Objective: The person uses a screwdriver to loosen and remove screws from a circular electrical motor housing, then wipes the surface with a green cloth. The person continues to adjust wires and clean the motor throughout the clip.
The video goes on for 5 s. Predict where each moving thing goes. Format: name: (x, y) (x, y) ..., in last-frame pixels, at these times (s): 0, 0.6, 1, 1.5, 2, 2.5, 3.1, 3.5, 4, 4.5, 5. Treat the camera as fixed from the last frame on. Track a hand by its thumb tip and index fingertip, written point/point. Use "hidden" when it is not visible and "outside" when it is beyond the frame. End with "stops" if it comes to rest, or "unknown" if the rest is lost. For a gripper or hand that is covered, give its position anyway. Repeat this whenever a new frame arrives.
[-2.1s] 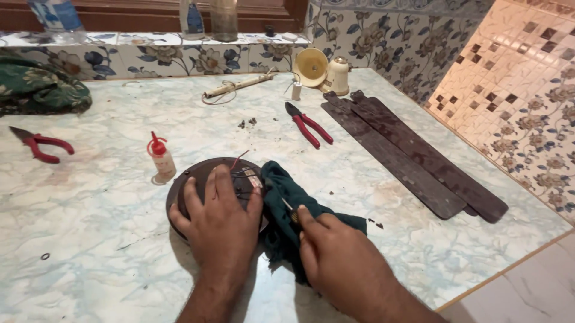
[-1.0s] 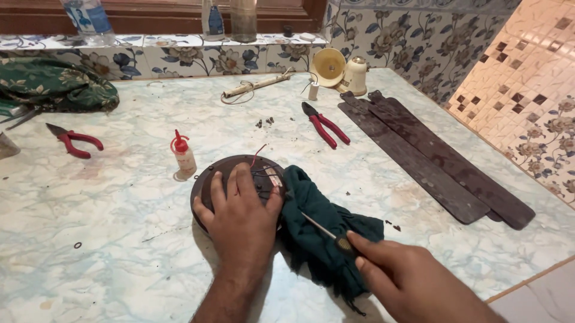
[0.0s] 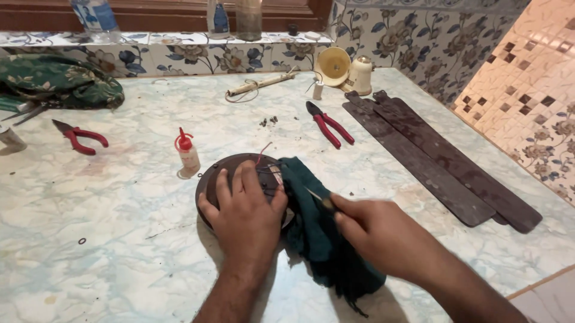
black and yellow screwdriver: (328, 204) (370, 258) (342, 235) (313, 187) (369, 241) (349, 246) (323, 216) (334, 235) (311, 204) (315, 202) (338, 258)
plain dark green cloth: (323, 231) (333, 236) (333, 234) (329, 237) (337, 241) (332, 239) (319, 226) (324, 226) (312, 220) (316, 225) (322, 222)
left hand: (282, 189)/(250, 166) (279, 188)/(244, 161) (275, 188)/(255, 159) (264, 179)/(256, 163) (264, 182)/(253, 165) (264, 183)/(252, 167) (264, 184)/(251, 169) (253, 182)/(246, 169) stops
right hand: (339, 221)/(337, 203) (390, 282)/(380, 257) (357, 253)/(351, 230) (317, 196)/(316, 180) (383, 260)/(375, 239) (363, 262)/(357, 243) (333, 241)/(328, 214) (344, 255)/(339, 229) (320, 223)/(318, 200) (324, 217)/(318, 193) (354, 287)/(344, 251)

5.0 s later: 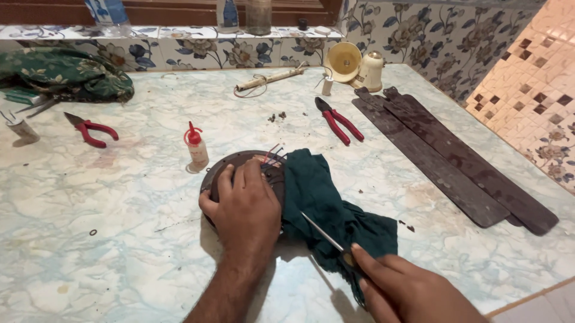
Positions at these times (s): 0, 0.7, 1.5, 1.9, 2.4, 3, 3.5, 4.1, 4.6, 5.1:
black and yellow screwdriver: (348, 257) (347, 236) (343, 223) (314, 178) (337, 198) (349, 214) (315, 181) (371, 200) (344, 167) (430, 154)
plain dark green cloth: (332, 220) (331, 216) (330, 210) (335, 225) (333, 218) (331, 219) (332, 224) (339, 218) (342, 219) (360, 212)
left hand: (265, 180)/(258, 163) (274, 176)/(265, 159) (270, 175)/(258, 167) (268, 174)/(257, 165) (266, 173)/(260, 163) (264, 173)/(257, 162) (263, 173)/(256, 162) (264, 174)/(258, 160) (267, 183)/(271, 164) (268, 184)/(273, 165)
right hand: (364, 286)/(354, 249) (362, 266)/(354, 239) (353, 251)/(345, 221) (321, 196)/(315, 180) (346, 220)/(336, 198) (360, 235)/(346, 212) (323, 200)/(315, 179) (381, 227)/(371, 193) (331, 191)/(338, 178) (409, 175)/(416, 164)

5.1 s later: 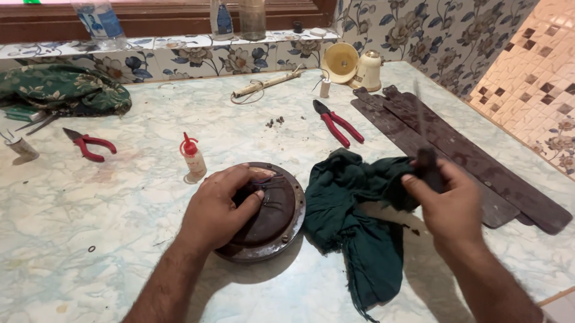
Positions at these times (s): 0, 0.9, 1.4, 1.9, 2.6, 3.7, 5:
black and yellow screwdriver: (426, 157) (346, 151) (331, 155) (339, 150) (345, 154) (352, 246) (343, 227)
plain dark green cloth: (358, 220) (350, 236) (350, 244) (348, 239) (349, 242) (344, 225) (340, 234)
left hand: (260, 196)/(264, 176) (266, 197)/(256, 156) (311, 200)/(300, 175) (310, 213)/(303, 193) (314, 214)/(307, 192) (301, 228)/(295, 194) (299, 213)/(283, 198)
right hand: (406, 179)/(413, 167) (332, 182)/(333, 168) (320, 186)/(316, 168) (327, 183)/(322, 163) (334, 192)/(329, 170) (372, 273)/(364, 238) (354, 239)/(336, 216)

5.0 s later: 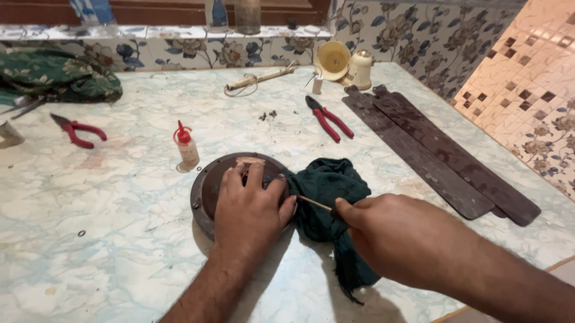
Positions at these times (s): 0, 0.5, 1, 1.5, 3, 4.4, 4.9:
black and yellow screwdriver: (336, 212) (335, 206) (324, 195) (312, 181) (327, 190) (325, 196) (315, 186)
right hand: (347, 222)/(329, 201) (343, 214)/(342, 214) (342, 207)/(334, 196) (330, 197)/(324, 188) (346, 201)/(347, 201) (341, 211)/(333, 199) (327, 199)/(324, 189)

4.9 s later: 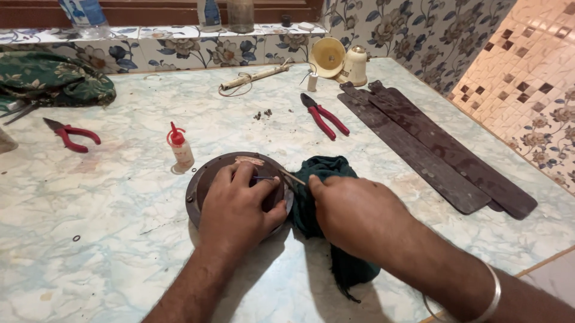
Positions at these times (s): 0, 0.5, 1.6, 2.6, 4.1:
black and yellow screwdriver: (308, 186) (315, 201) (314, 202) (318, 219) (324, 196)
plain dark green cloth: (319, 217) (319, 217) (319, 217) (319, 217) (334, 215)
left hand: (284, 206)/(276, 182) (284, 204)/(273, 181) (268, 197)/(275, 175) (268, 182)/(255, 168) (261, 183)/(253, 164)
right hand: (320, 198)/(317, 188) (339, 230)/(324, 195) (330, 221)/(326, 204) (328, 237)/(331, 218) (318, 219)/(327, 205)

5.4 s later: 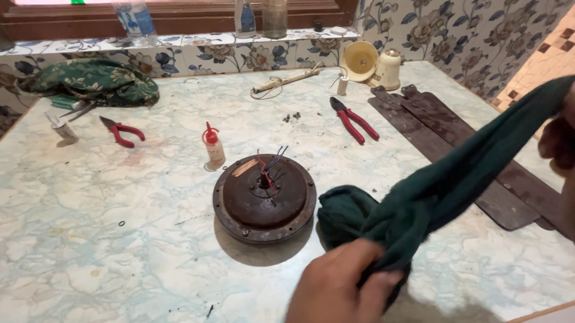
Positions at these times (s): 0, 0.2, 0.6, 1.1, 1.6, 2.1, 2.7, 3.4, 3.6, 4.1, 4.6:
round brown motor housing: (264, 196) (264, 196) (264, 196) (264, 196) (258, 200) (254, 201) (255, 199) (255, 198) (254, 202) (253, 202) (259, 203)
black and yellow screwdriver: hidden hidden (435, 105) (319, 140) (305, 151) (346, 209) (336, 208) (343, 249) (331, 220) (342, 246) (337, 231)
plain dark green cloth: (418, 205) (397, 230) (379, 236) (358, 250) (340, 255) (329, 256) (320, 248) (327, 253) (319, 254) (323, 256) (327, 254)
left hand: (385, 276)/(373, 263) (304, 278)/(301, 296) (386, 299)/(346, 224) (325, 225)/(312, 204) (313, 198)/(298, 169) (311, 200)/(282, 168) (293, 188)/(284, 168) (291, 189)/(284, 168) (292, 190)/(283, 170) (290, 194)/(283, 172) (297, 192)/(291, 171)
right hand: (516, 111)/(532, 85) (523, 100)/(538, 75) (420, 159)/(407, 141) (323, 169)/(320, 155) (303, 169)/(303, 147) (362, 230)/(360, 207) (340, 224)/(341, 210) (354, 277)/(352, 245) (344, 244)/(344, 220) (346, 272)/(346, 240) (346, 262)/(347, 230)

